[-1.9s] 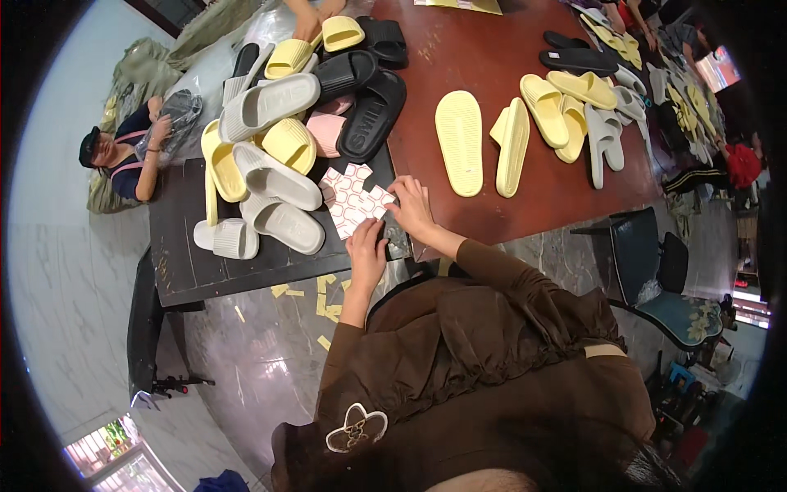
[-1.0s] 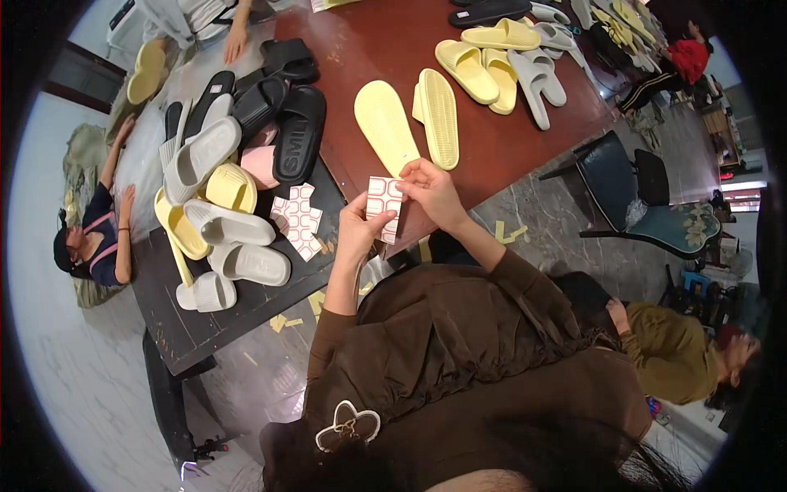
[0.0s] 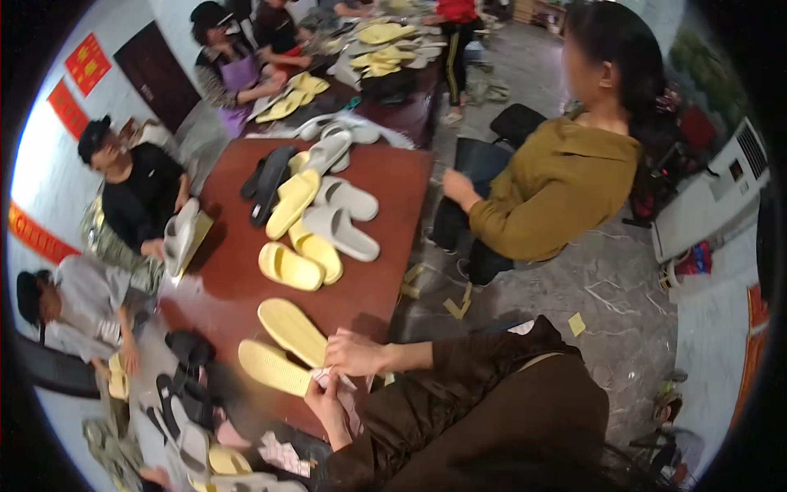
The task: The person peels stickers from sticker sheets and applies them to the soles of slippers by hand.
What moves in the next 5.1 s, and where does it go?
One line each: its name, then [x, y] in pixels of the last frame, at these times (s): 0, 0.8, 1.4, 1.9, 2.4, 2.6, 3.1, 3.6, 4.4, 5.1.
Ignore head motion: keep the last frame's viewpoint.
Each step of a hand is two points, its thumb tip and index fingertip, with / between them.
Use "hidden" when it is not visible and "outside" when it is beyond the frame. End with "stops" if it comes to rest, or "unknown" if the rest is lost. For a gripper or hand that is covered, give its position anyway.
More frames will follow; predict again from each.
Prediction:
red-and-white sticker sheet: [334, 379] [319, 374] [318, 392] [302, 379] [285, 393] [303, 385] [289, 389] [307, 391] [326, 392] [305, 389]
left hand: [335, 372]/[332, 370] [324, 372]/[318, 364] [315, 392]/[311, 383] [299, 381]/[296, 373] [282, 393]/[276, 385] [294, 387]/[288, 377] [270, 390]/[271, 387] [297, 393]/[297, 389] [310, 393]/[309, 389] [292, 394]/[295, 395]
right hand: [332, 373]/[330, 367] [320, 364]/[314, 358] [426, 159]/[450, 125] [270, 286]/[262, 258] [280, 383]/[269, 373] [290, 376]/[280, 367] [273, 379]/[269, 373] [296, 390]/[291, 387] [309, 388]/[307, 383] [305, 390]/[299, 383]

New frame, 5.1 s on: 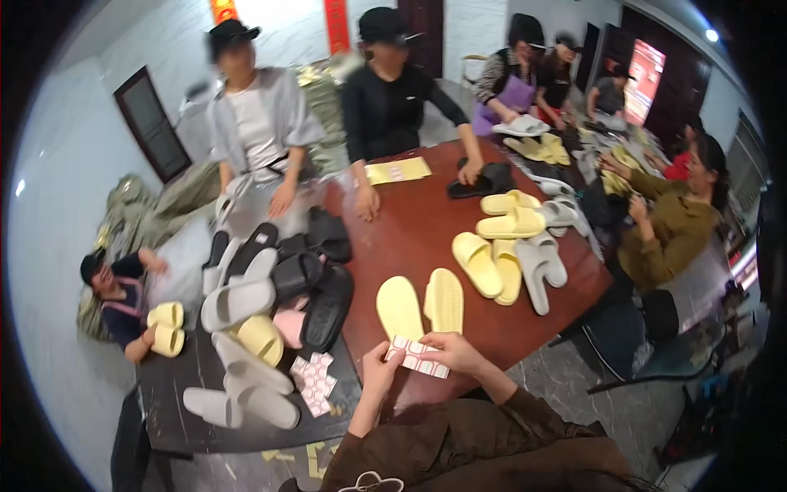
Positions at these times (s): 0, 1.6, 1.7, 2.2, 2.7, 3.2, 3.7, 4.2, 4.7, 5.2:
red-and-white sticker sheet: [418, 357] [421, 357] [425, 358] [429, 373] [430, 369] [421, 364] [422, 340] [436, 367] [421, 354] [427, 334]
left hand: [402, 351]/[401, 354] [408, 340]/[409, 332] [413, 342]/[415, 336] [420, 355]/[421, 354] [416, 353]/[417, 350] [410, 353]/[412, 352] [411, 339]/[410, 332] [418, 349]/[417, 347] [400, 343]/[400, 342] [389, 333]/[391, 328]
right hand: [421, 358]/[417, 348] [421, 332]/[423, 325] [421, 340]/[423, 332] [425, 353]/[423, 348] [420, 353]/[420, 341] [418, 354]/[419, 348] [426, 337]/[425, 331] [425, 349]/[429, 345] [433, 345]/[428, 337] [446, 325]/[439, 311]

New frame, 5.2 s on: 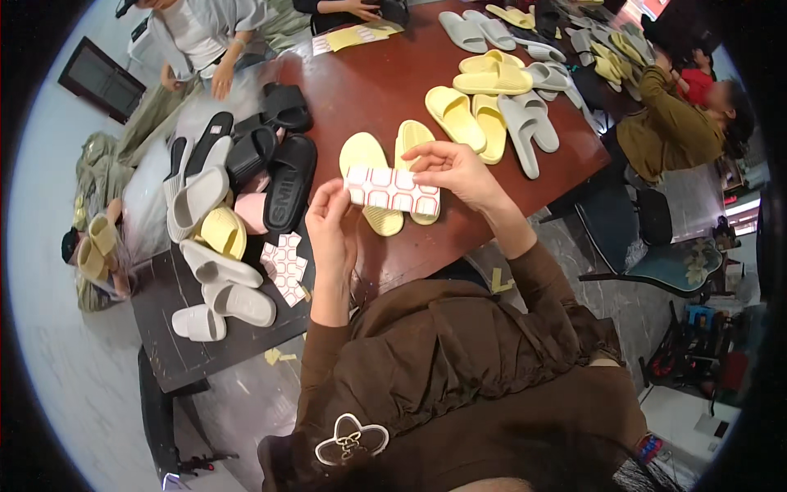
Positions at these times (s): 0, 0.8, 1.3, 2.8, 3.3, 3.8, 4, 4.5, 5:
red-and-white sticker sheet: [392, 191] [375, 169] [346, 167] [372, 193] [369, 198] [365, 201] [367, 204] [367, 207] [383, 204]
left hand: [347, 193]/[349, 187] [373, 201]/[377, 192] [376, 199]/[378, 196] [358, 217]/[358, 200] [348, 182]/[349, 180] [358, 190]/[360, 185] [360, 190]/[362, 186] [361, 195]/[361, 191] [355, 197]/[356, 195]
right hand: [415, 179]/[405, 163] [394, 184]/[385, 172] [389, 197]/[390, 190] [378, 181]/[376, 147] [365, 178]/[365, 167] [368, 185]/[366, 180] [371, 185]/[368, 182] [372, 190]/[370, 188] [374, 180]/[370, 179]

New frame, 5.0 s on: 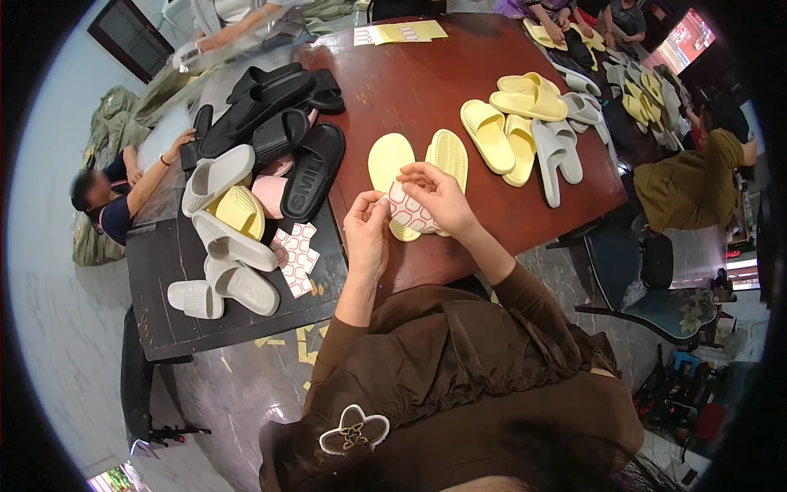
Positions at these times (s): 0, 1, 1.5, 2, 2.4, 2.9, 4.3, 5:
red-and-white sticker sheet: [411, 210] [385, 191] [413, 231] [440, 242] [411, 227] [405, 218] [408, 260] [408, 260]
small red-bordered white sticker: hidden hidden hidden hidden hidden hidden [440, 174] [444, 213]
left hand: [384, 199]/[385, 197] [348, 199]/[348, 200] [406, 207]/[409, 204] [412, 232]/[412, 231] [404, 223]/[401, 223] [403, 213]/[403, 213] [405, 208]/[401, 200] [428, 205]/[437, 213]
right hand: [406, 185]/[402, 183] [423, 193]/[415, 184] [417, 211]/[412, 196] [430, 219]/[422, 208] [416, 214]/[419, 208] [410, 209]/[415, 204] [439, 168]/[436, 160] [445, 210]/[442, 187]

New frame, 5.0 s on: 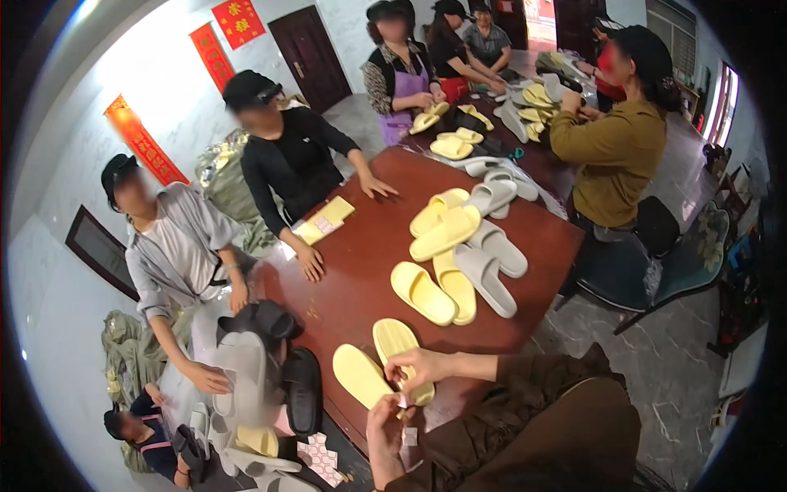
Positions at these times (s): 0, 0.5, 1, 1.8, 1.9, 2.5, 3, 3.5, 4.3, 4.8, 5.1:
red-and-white sticker sheet: [409, 435] [409, 435] [409, 435] [409, 435] [409, 435] [409, 435] [409, 435] [409, 435] [389, 434] [392, 441] [411, 438]
small red-bordered white sticker: [402, 399] [377, 396] [380, 397] stops
left hand: [384, 402]/[398, 400] [375, 400]/[376, 402] [378, 402]/[376, 402] [377, 403]/[367, 399] [380, 405]/[368, 401] [385, 402]/[372, 403] [381, 399]/[368, 399] [368, 397]/[361, 400] [363, 427]/[353, 427] [386, 437]/[373, 434] [412, 435]/[405, 434]
right hand: [402, 396]/[391, 379] [394, 391]/[385, 382] [391, 393]/[394, 391] [388, 397]/[393, 393] [388, 397]/[392, 393] [387, 401]/[395, 397] [383, 389]/[386, 382] [386, 389]/[388, 386] [409, 424]/[401, 420] [401, 441]/[382, 433] [414, 430]/[408, 425]

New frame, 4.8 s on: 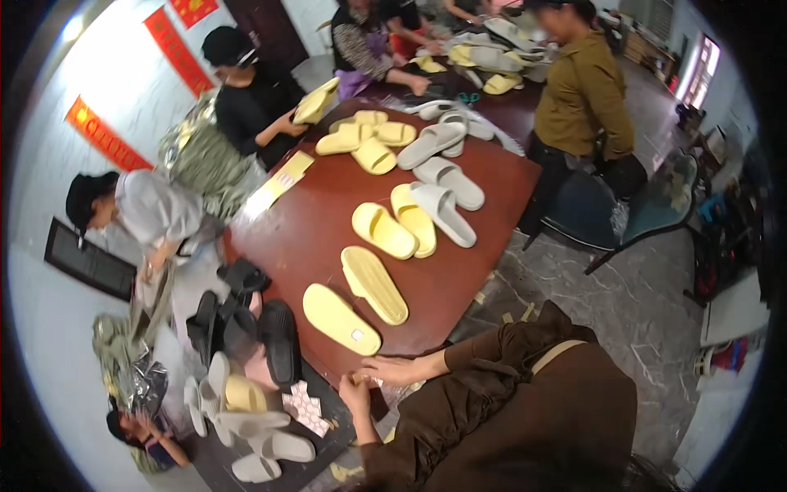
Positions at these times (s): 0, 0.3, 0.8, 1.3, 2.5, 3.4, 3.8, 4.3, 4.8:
red-and-white sticker sheet: [370, 380] [387, 373] [389, 376] [383, 381] [366, 359] stops
small red-bordered white sticker: hidden hidden hidden hidden hidden [405, 321] [397, 294] [390, 292] [386, 301]
left hand: [365, 378]/[353, 376] [389, 372]/[382, 372] [385, 371]/[387, 371] [378, 376]/[379, 375] [363, 305]/[384, 302] [404, 322]/[396, 324] [378, 324]/[364, 319] [383, 294]/[375, 292] [382, 299]/[380, 298]
right hand: [380, 380]/[360, 373] [389, 366]/[383, 361] [389, 365]/[388, 358] [381, 373]/[380, 370] [386, 294]/[374, 265] [403, 315]/[403, 312] [397, 287]/[398, 289] [387, 289]/[389, 288] [385, 297]/[403, 286]

